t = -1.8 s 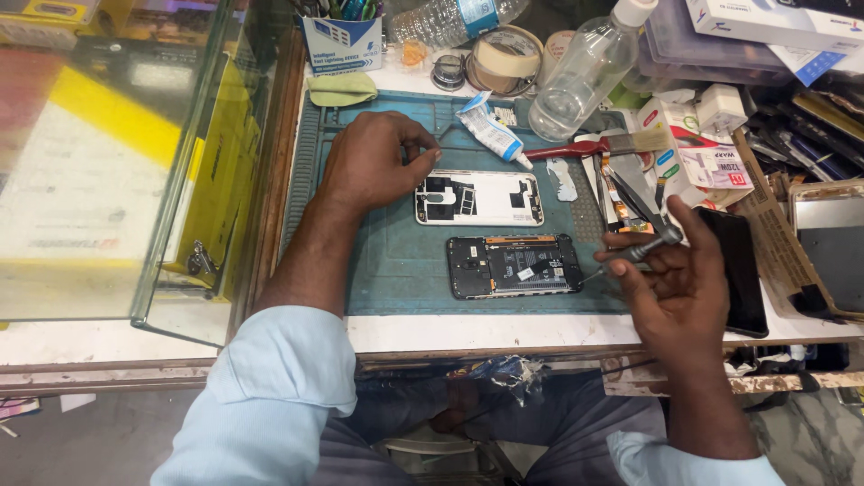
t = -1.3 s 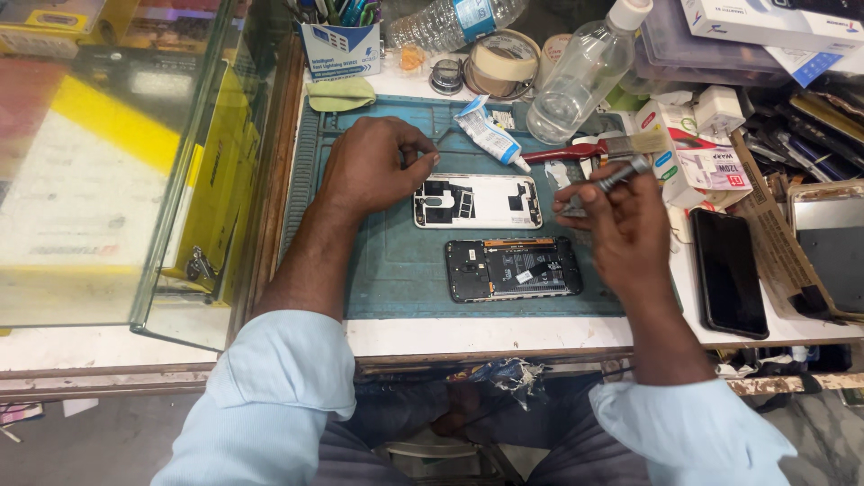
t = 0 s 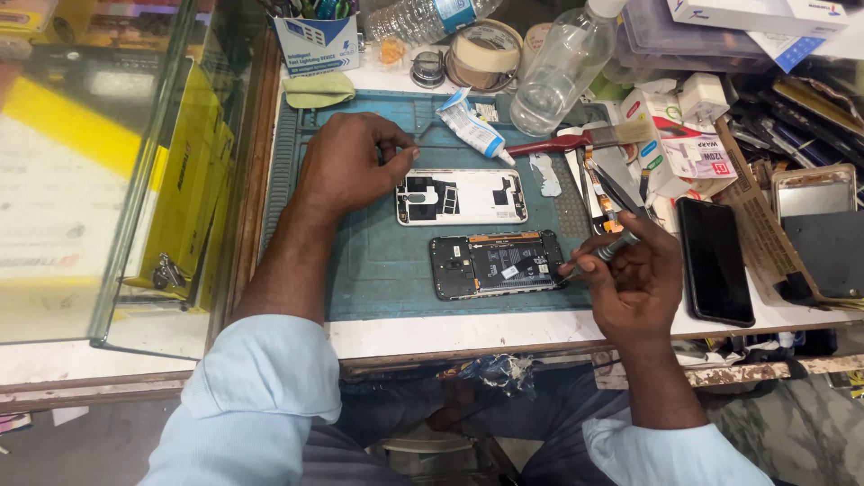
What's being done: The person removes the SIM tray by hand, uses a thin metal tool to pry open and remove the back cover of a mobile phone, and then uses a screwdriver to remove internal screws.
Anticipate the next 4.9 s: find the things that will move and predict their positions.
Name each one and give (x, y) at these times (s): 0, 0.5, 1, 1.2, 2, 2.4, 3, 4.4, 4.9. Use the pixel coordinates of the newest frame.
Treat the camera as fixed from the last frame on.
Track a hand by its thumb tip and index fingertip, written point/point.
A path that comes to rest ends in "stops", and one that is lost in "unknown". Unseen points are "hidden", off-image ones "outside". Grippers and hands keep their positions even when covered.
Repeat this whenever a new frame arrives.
right hand: (584, 256)/(624, 215) (573, 264)/(608, 221) (572, 264)/(610, 223) (560, 272)/(611, 233) (565, 274)/(607, 231) (573, 272)/(598, 223) (579, 270)/(616, 215) (600, 263)/(604, 212) (580, 266)/(615, 196)

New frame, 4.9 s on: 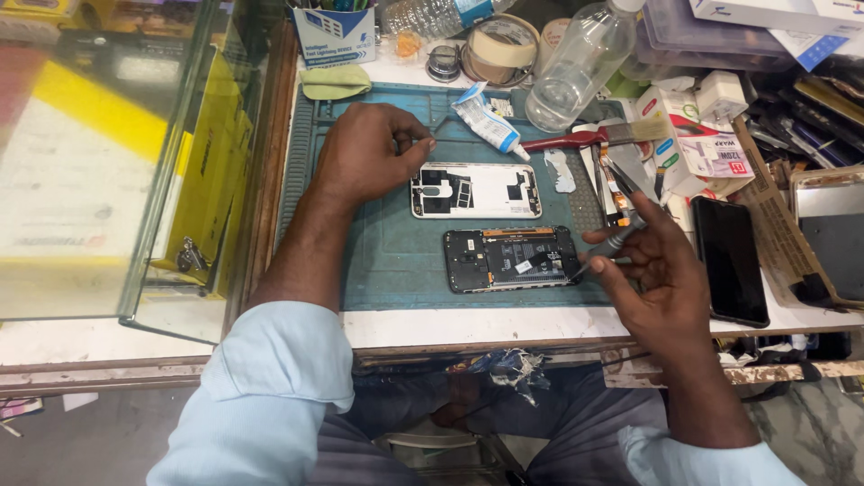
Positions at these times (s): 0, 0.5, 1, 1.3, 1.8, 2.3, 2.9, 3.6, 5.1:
grey precision screwdriver: (609, 246) (613, 190) (569, 157) (619, 187) (621, 228) (622, 233) (628, 228) (610, 227) (609, 223)
right hand: (597, 264)/(634, 193) (597, 204)/(624, 160) (562, 156)/(570, 145) (599, 188)/(628, 166) (606, 233)/(652, 185) (594, 241)/(641, 197) (596, 240)/(634, 179) (605, 238)/(612, 170) (606, 243)/(609, 179)

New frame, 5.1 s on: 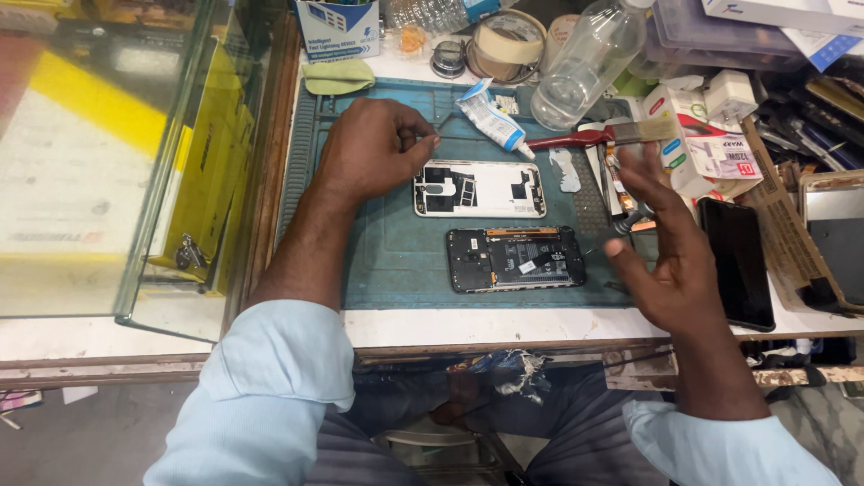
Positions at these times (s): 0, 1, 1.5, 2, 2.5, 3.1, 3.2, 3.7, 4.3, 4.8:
grey precision screwdriver: (621, 225) (607, 166) (578, 151) (639, 203) (633, 220) (628, 222) (627, 223) (633, 214) (633, 214) (623, 215)
right hand: (617, 245)/(623, 181) (594, 168)/(598, 155) (563, 151)/(567, 143) (619, 208)/(681, 156) (613, 223)/(663, 170) (599, 230)/(645, 182) (600, 231)/(637, 182) (620, 227)/(646, 166) (631, 222)/(638, 167) (626, 222)/(625, 169)

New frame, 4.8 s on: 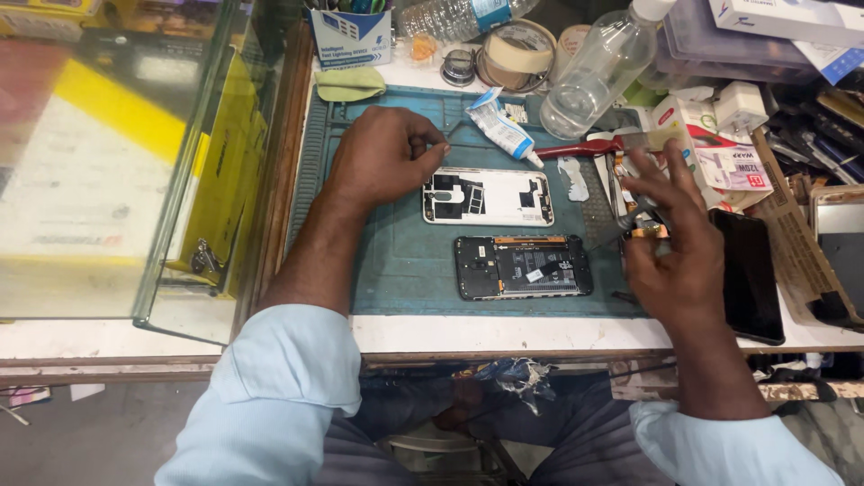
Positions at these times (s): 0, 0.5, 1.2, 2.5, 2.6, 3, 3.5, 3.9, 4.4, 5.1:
grey precision screwdriver: (628, 224) (624, 228) (629, 222) (641, 198) (630, 184) (575, 161) (644, 193) (631, 223) (625, 225) (621, 233)
right hand: (631, 231)/(630, 179) (634, 232)/(639, 180) (637, 237)/(644, 181) (624, 212)/(676, 141) (608, 198)/(644, 142) (564, 164)/(578, 150) (616, 197)/(653, 168) (608, 231)/(659, 178) (603, 233)/(651, 183) (594, 244)/(636, 198)

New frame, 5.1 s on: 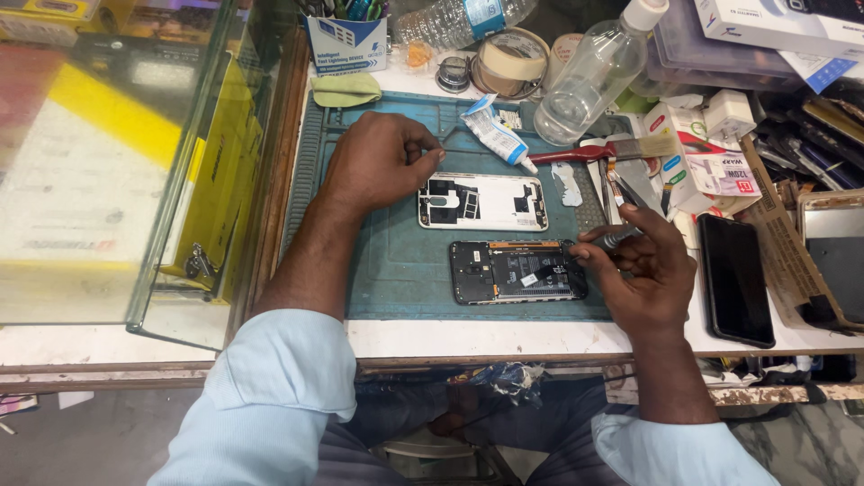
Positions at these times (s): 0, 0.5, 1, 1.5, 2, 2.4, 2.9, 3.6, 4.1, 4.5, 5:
right hand: (584, 250)/(624, 206) (590, 244)/(635, 196) (592, 233)/(647, 190) (590, 245)/(625, 198) (599, 240)/(627, 186) (616, 245)/(631, 188) (612, 242)/(629, 187) (602, 246)/(622, 184) (611, 238)/(622, 181) (615, 239)/(626, 182) (594, 233)/(642, 178)

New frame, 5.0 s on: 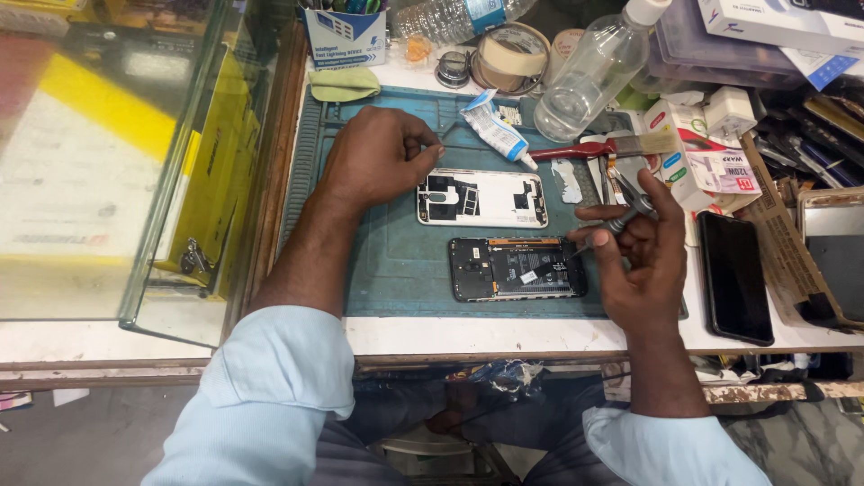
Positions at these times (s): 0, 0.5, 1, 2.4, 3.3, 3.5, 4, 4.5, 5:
grey precision screwdriver: (612, 227) (625, 209) (576, 166) (620, 212) stops
right hand: (597, 231)/(646, 176) (609, 207)/(633, 185) (564, 163)/(578, 157) (593, 218)/(641, 173) (590, 214)/(649, 174) (592, 211)/(651, 183) (603, 207)/(652, 172) (604, 220)/(637, 173) (603, 220)/(633, 175)

